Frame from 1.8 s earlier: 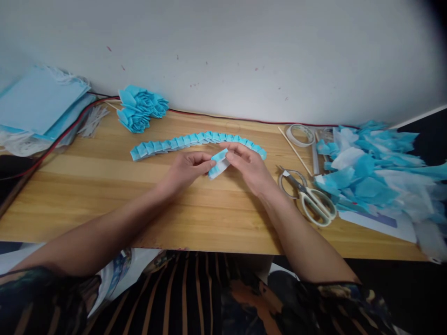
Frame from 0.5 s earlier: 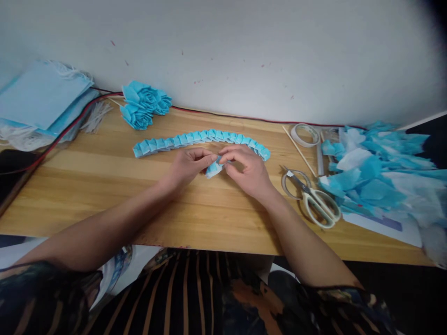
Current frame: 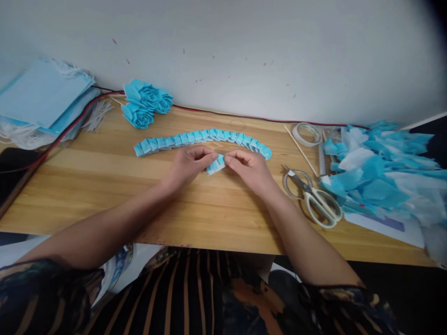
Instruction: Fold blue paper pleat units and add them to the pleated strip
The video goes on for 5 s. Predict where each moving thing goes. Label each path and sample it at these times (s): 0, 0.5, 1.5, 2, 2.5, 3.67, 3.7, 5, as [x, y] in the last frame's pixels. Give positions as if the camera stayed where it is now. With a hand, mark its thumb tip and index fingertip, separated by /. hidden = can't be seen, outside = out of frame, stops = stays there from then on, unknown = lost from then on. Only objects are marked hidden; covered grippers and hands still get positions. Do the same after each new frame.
right hand: [223, 158]/[221, 164] [231, 152]/[227, 153] [220, 159]/[220, 164] [224, 155]/[225, 161] [221, 151]/[223, 163] [222, 157]/[226, 159] [223, 156]/[226, 159] [227, 156]/[213, 155]

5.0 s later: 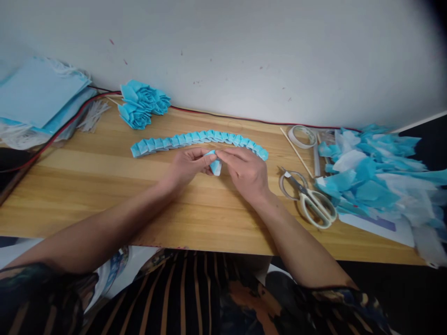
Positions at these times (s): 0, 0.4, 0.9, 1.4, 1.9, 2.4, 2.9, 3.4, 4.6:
small blue and white folded paper: [215, 164] [215, 160] [217, 165] [217, 167] [217, 166] [217, 171] [214, 164] [210, 157] [211, 151]
left hand: [223, 156]/[217, 162] [218, 155]/[215, 160] [222, 160]/[218, 165] [221, 160]/[217, 164] [222, 161]/[217, 167] [223, 165]/[217, 172] [220, 156]/[216, 162] [215, 150]/[212, 156] [215, 149]/[212, 153]
right hand: [224, 157]/[211, 156] [228, 154]/[220, 147] [221, 159]/[223, 160] [227, 160]/[220, 164] [226, 159]/[221, 140] [223, 160]/[212, 148] [228, 160]/[221, 131] [231, 158]/[217, 134] [217, 162]/[210, 162]

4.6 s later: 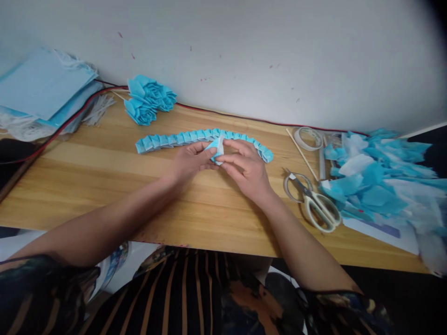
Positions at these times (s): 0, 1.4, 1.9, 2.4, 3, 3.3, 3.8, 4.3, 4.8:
small blue and white folded paper: [217, 150] [219, 154] [223, 163] [222, 163] [221, 160] [221, 156] [223, 163] [223, 164] [221, 159]
left hand: [221, 148]/[218, 151] [225, 156]/[220, 159] [231, 167]/[225, 167] [234, 164]/[225, 166] [229, 159]/[225, 163] [227, 157]/[223, 161] [232, 165]/[226, 168] [231, 164]/[224, 167] [230, 159]/[225, 163]
right hand: [222, 161]/[215, 161] [235, 152]/[230, 142] [226, 159]/[228, 161] [231, 157]/[221, 159] [234, 155]/[219, 157] [235, 152]/[227, 147] [226, 160]/[228, 158] [231, 158]/[224, 163] [235, 157]/[219, 157]

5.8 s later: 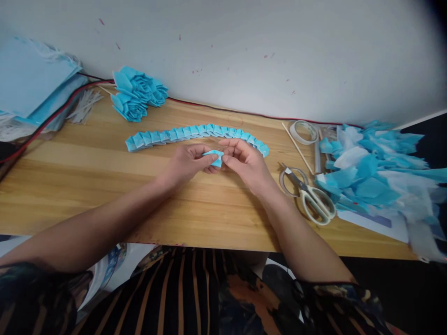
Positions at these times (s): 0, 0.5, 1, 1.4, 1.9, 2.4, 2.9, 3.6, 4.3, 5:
small white tape piece: hidden hidden hidden hidden hidden [287, 170] [286, 169] [288, 164] [225, 158] [228, 158]
right hand: [219, 157]/[218, 146] [219, 160]/[217, 145] [225, 155]/[222, 141] [220, 159]/[217, 143] [218, 158]/[214, 142] [296, 175]/[289, 170] [292, 172]/[285, 173] [294, 165]/[290, 165] [231, 160]/[226, 163] [236, 161]/[228, 162]

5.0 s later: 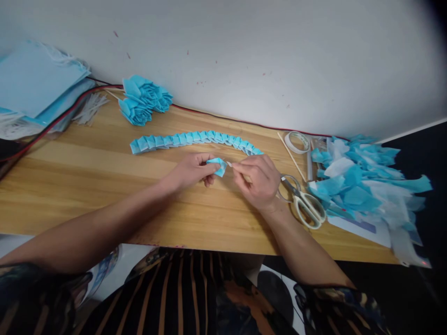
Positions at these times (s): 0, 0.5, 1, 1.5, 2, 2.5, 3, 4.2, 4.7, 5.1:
small blue and white folded paper: [219, 167] [218, 167] [217, 166] [219, 170] [222, 162] [226, 162] [227, 163] [227, 166] stops
small white tape piece: [229, 164] [224, 166] [223, 163] [221, 175] [226, 168] [224, 170] [226, 171] [226, 174] stops
left hand: [219, 166]/[216, 172] [220, 166]/[216, 173] [222, 166]/[217, 171] [218, 171]/[216, 176] [228, 173]/[221, 173] [223, 169]/[214, 173] [226, 170]/[219, 172] stops
right hand: [236, 167]/[229, 168] [229, 169]/[224, 173] [227, 172]/[219, 172] [227, 170]/[224, 156] [229, 164]/[227, 150] [227, 168]/[224, 152] [228, 168]/[223, 152] [286, 180]/[281, 182] [288, 178]/[284, 180] [284, 171]/[281, 171]

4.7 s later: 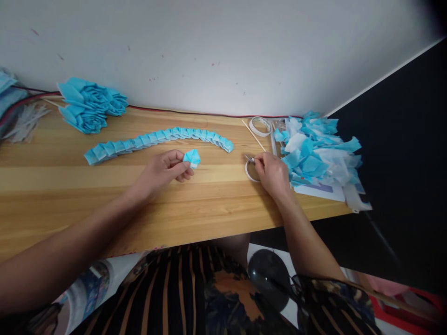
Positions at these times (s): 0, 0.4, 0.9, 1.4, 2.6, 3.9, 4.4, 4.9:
small white tape piece: [252, 160] [246, 155] [194, 156] [191, 159] hidden hidden hidden hidden
right hand: [256, 160]/[254, 162] [249, 154]/[247, 155] [200, 155]/[196, 161] [201, 157]/[196, 163] [196, 158]/[194, 142] [195, 161]/[190, 151] [196, 165]/[189, 152] [197, 157]/[190, 150]

